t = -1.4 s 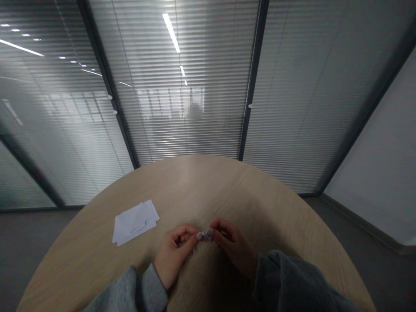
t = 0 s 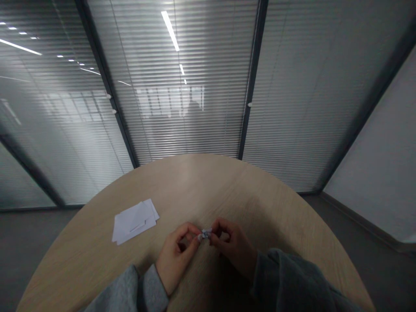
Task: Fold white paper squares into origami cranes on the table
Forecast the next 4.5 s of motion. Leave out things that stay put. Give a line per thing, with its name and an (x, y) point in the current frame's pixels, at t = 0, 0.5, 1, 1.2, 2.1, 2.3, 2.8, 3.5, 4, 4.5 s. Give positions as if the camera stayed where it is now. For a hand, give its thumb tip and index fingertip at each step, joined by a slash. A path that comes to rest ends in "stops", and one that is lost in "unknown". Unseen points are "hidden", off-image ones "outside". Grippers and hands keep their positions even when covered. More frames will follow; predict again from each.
left hand: (203, 234)/(202, 240) (205, 235)/(204, 240) (204, 232)/(205, 242) (205, 234)/(205, 247) (204, 237)/(201, 259) (206, 236)/(205, 258) (201, 229)/(197, 247) (203, 231)/(201, 251) (202, 232)/(198, 244) (199, 227)/(198, 243)
right hand: (206, 235)/(211, 240) (207, 234)/(212, 240) (207, 234)/(211, 239) (207, 235)/(211, 239) (204, 236)/(208, 249) (204, 234)/(209, 250) (208, 225)/(210, 238) (206, 231)/(210, 246) (206, 231)/(208, 241) (208, 228)/(211, 237)

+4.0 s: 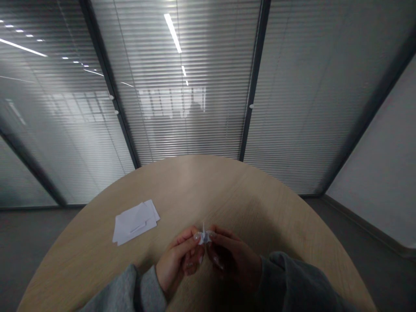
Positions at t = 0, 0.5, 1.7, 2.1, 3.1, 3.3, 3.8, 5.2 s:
white origami crane: (204, 237) (205, 233) (204, 230) (202, 230) (206, 226) (205, 226) (204, 225) (206, 231)
left hand: (203, 235)/(199, 247) (200, 229)/(198, 246) (195, 226)/(190, 240) (197, 227)/(195, 246) (197, 234)/(201, 239) (196, 231)/(199, 238) (194, 231)/(193, 239) (200, 229)/(204, 245)
right hand: (207, 233)/(209, 243) (209, 230)/(212, 240) (215, 223)/(212, 238) (213, 224)/(210, 238) (213, 224)/(213, 238) (215, 223)/(212, 234) (215, 222)/(213, 233) (215, 230)/(211, 225)

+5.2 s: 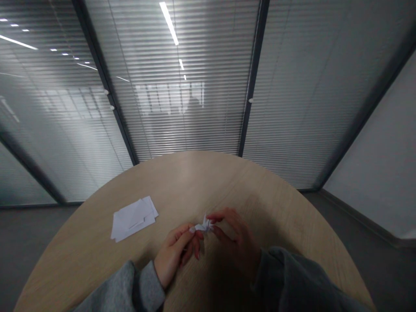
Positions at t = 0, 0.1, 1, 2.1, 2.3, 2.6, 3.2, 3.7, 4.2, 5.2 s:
white origami crane: (205, 226) (205, 227) (202, 231) stops
left hand: (199, 225)/(203, 241) (199, 225)/(203, 241) (191, 222)/(193, 243) (204, 234)/(204, 234) (207, 236)/(204, 236) (209, 239)/(204, 237) (210, 239)/(205, 238) (206, 239)/(203, 236) (203, 241)/(202, 235) (202, 241)/(202, 235)
right hand: (213, 225)/(209, 220) (214, 224)/(211, 216) (210, 225)/(207, 226) (209, 228)/(206, 231) (210, 228)/(209, 232) (211, 229)/(212, 234) stops

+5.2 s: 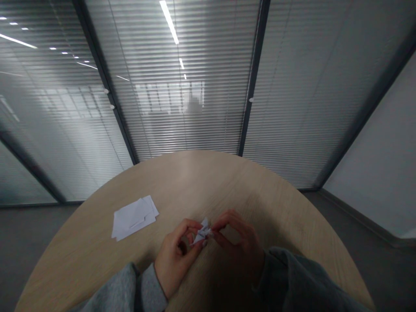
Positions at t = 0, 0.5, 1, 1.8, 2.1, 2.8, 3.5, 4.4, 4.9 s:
white origami crane: (203, 232) (203, 232) (205, 233) (205, 231) (206, 228) (206, 225) (204, 223) (248, 183) (255, 188)
left hand: (203, 240)/(203, 234) (203, 240)/(203, 234) (205, 241)/(206, 234) (205, 238)/(202, 225) (203, 232)/(202, 241) (200, 224)/(196, 241) (194, 219)/(195, 237) (191, 219)/(187, 238) (191, 219)/(187, 239)
right hand: (213, 229)/(215, 234) (214, 230)/(214, 234) (214, 229)/(217, 236) (213, 226)/(215, 235) (215, 225)/(215, 229) (216, 216)/(216, 225) (214, 216)/(218, 226) (260, 184)/(256, 188) (269, 189)/(270, 190)

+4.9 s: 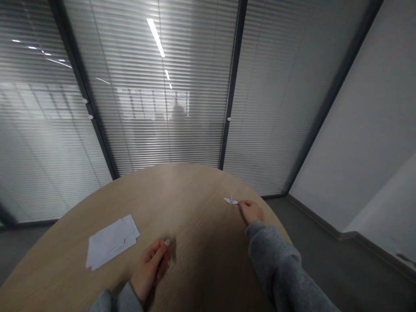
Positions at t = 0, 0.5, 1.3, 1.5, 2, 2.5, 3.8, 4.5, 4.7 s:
left hand: (172, 240)/(168, 259) (172, 240)/(168, 259) (147, 300)/(150, 262) (148, 302)/(148, 263) (152, 303)/(150, 266) stops
right hand: (242, 202)/(243, 203) (243, 203)/(246, 201) (211, 271)/(208, 243) (209, 274)/(207, 244) (206, 278)/(210, 247) stops

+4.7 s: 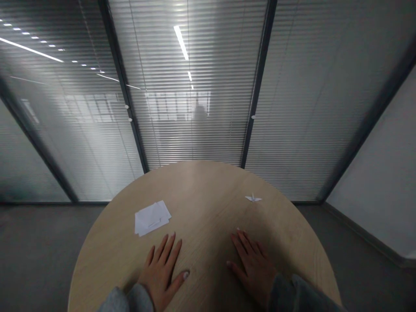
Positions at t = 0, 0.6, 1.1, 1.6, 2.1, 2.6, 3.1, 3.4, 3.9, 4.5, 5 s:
white paper square: (149, 218) (149, 218) (150, 215) (151, 217) (202, 228) (211, 226) (209, 228) (207, 225) (208, 223) (210, 222) (211, 226)
left hand: (183, 270)/(181, 242) (149, 228)/(155, 214) (148, 224)/(153, 219) (146, 211)/(151, 208) (192, 218)/(196, 214) (204, 223)/(206, 224) (203, 225)/(206, 231) (201, 223)/(204, 231) (203, 225)/(206, 233) (211, 239)/(210, 227) (209, 230)/(209, 234)
right hand: (227, 260)/(231, 236) (225, 212)/(219, 209) (225, 215)/(219, 217) (224, 215)/(219, 216) (218, 219)/(214, 222) (217, 222)/(216, 226) (216, 223)/(213, 227) (220, 227)/(216, 210) (213, 234)/(217, 233) (215, 225)/(220, 231) (216, 226)/(220, 230)

